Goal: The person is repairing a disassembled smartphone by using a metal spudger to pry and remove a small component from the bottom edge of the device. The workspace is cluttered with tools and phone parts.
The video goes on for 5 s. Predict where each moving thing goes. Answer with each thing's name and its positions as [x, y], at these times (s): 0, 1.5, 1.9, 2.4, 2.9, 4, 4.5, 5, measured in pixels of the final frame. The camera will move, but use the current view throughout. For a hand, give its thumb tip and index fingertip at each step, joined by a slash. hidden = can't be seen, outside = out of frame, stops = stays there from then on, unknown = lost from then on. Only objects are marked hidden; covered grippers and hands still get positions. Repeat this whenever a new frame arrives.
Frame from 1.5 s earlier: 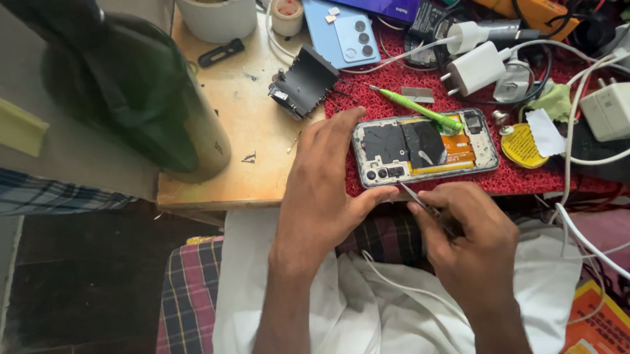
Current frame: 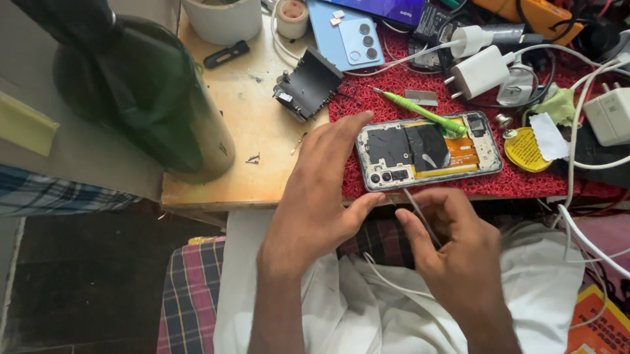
metal tweezers (pry tool): [422, 216] [415, 205] [414, 204] [416, 199] [409, 212] [506, 269] [493, 232] [404, 170]
small flat metal blade: [421, 97] [421, 97] [421, 97] [421, 97] [421, 97] [421, 97] [421, 97] [403, 94]
left hand: [378, 201]/[366, 114] [380, 296]/[382, 227] [369, 249]/[367, 187] [365, 197]/[353, 105] [370, 195]/[355, 108] [485, 275]/[467, 277] [520, 228]/[519, 210] [406, 177]/[428, 159]
right hand: [402, 213]/[414, 200] [405, 199]/[410, 190] [407, 209]/[416, 196] [408, 202]/[413, 189] [402, 216]/[414, 209] [497, 287]/[510, 274] [497, 265]/[509, 229] [420, 105]/[413, 96]

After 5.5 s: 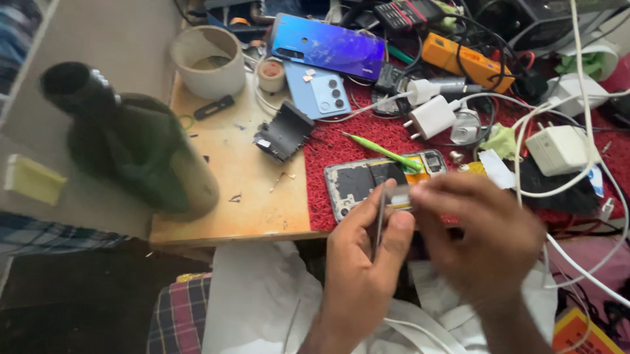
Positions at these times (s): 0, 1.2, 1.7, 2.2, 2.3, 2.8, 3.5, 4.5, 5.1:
metal tweezers (pry tool): [379, 226] [402, 224] [373, 240] [316, 220] [346, 240] [433, 253] [475, 229] [466, 214] [458, 197]
small flat metal blade: [400, 196] [457, 217] [426, 223] [390, 119] stops
left hand: [404, 214]/[403, 184] [413, 225]/[415, 205] [401, 231]/[397, 232] [310, 205]/[318, 205] [342, 210]/[348, 206] [456, 261]/[440, 204] [426, 213]/[395, 158] [424, 205]/[390, 154] [421, 204]/[390, 155]
right hand: [418, 198]/[420, 189] [467, 223]/[485, 215] [438, 234]/[448, 218] [393, 197]/[387, 178] [372, 270]/[369, 228] [448, 287]/[444, 252] [471, 248]/[471, 224] [466, 237]/[469, 214] [455, 212]/[460, 189]

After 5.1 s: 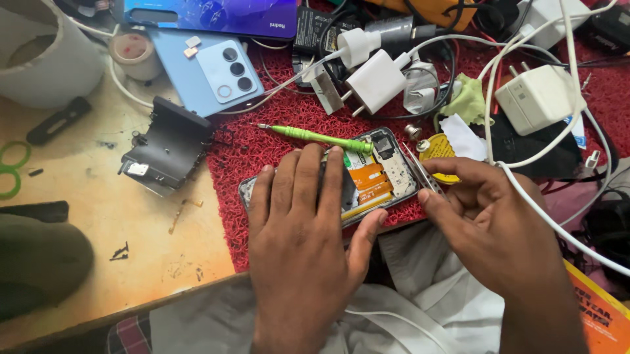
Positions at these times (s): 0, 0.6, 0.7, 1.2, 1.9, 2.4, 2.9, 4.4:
opened smartphone: [343, 183] [344, 183] [342, 188] [343, 211] [340, 213] [337, 217] stops
metal tweezers (pry tool): [425, 176] [418, 158] [422, 164] [435, 190] [442, 208] [452, 205] [447, 191] [415, 179]
left hand: [381, 210]/[328, 150] [382, 215]/[332, 152] [383, 221]/[335, 152] [402, 240]/[346, 155] [394, 239]/[338, 165] [389, 243]/[341, 169] [388, 251]/[341, 166] [392, 252]/[333, 170]
right hand: [424, 197]/[427, 164] [418, 179]/[414, 155] [422, 185]/[419, 160] [443, 219]/[433, 183] [447, 234]/[437, 191] [459, 226]/[447, 184] [453, 199]/[439, 179] [428, 191]/[415, 170]

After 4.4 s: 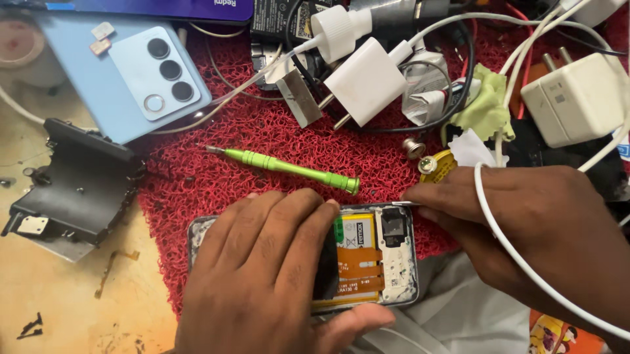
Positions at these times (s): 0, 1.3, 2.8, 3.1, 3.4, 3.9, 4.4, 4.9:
opened smartphone: [320, 258] [264, 279] [256, 280] [257, 282] [260, 280] [260, 275] [257, 277] [251, 266]
metal tweezers (pry tool): [413, 205] [370, 311] [376, 309] [373, 314] [363, 333] [349, 340] [368, 342] [349, 331]
left hand: [394, 317]/[317, 203] outside/[214, 336] outside/[226, 316] outside/[217, 326] outside/[208, 344] outside outside/[205, 344] outside/[196, 344]
right hand: [429, 221]/[413, 193] [387, 314]/[381, 301] [414, 318]/[387, 300] [414, 316]/[380, 305] [388, 338]/[373, 324] [363, 350]/[348, 333] outside/[364, 330] [353, 347]/[342, 315]

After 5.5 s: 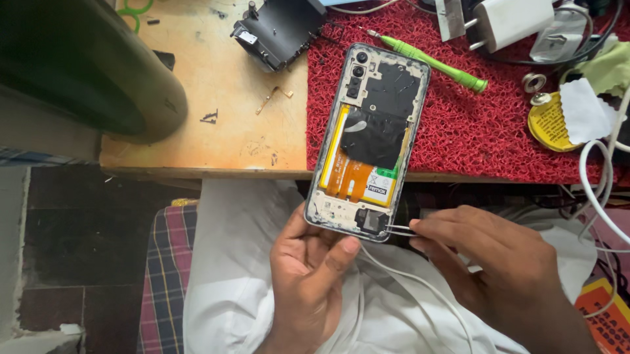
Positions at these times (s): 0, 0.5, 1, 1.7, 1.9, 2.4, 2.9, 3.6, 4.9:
opened smartphone: [368, 142] [361, 141] [365, 140] [364, 139] [365, 136] [369, 138] [371, 131] [368, 132] [366, 127]
metal tweezers (pry tool): [409, 231] [410, 232] [401, 228] [397, 229] [391, 233] [401, 227] [400, 220] [398, 221] [392, 218]
left hand: [353, 244]/[337, 199] [341, 236]/[323, 192] [344, 232]/[331, 196] [339, 230]/[328, 192] [340, 230]/[331, 194] [345, 228]/[335, 192] [344, 221]/[335, 191] stops
right hand: [417, 247]/[424, 226] [422, 246]/[428, 224] [410, 243]/[417, 223] [411, 238]/[407, 222] [405, 246]/[405, 228] [404, 235]/[412, 220] [407, 226]/[412, 218] [400, 232]/[406, 210] [393, 230]/[396, 211]

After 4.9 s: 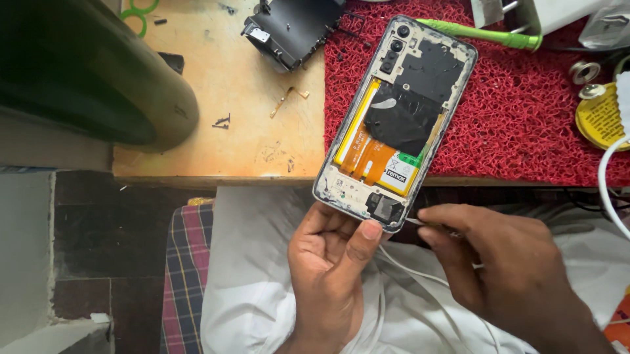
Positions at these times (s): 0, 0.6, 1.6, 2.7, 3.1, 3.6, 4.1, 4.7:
left hand: [373, 227]/[361, 190] [368, 228]/[357, 191] [371, 225]/[364, 198] [366, 223]/[360, 197] [366, 225]/[360, 199] [366, 223]/[360, 197] [367, 223]/[361, 197] [370, 223]/[367, 203]
right hand: [424, 237]/[428, 217] [414, 241]/[419, 218] [437, 238]/[441, 213] [423, 223]/[429, 212] [421, 229]/[420, 209] [419, 230]/[431, 217] [422, 231]/[422, 208] [425, 236]/[428, 207]

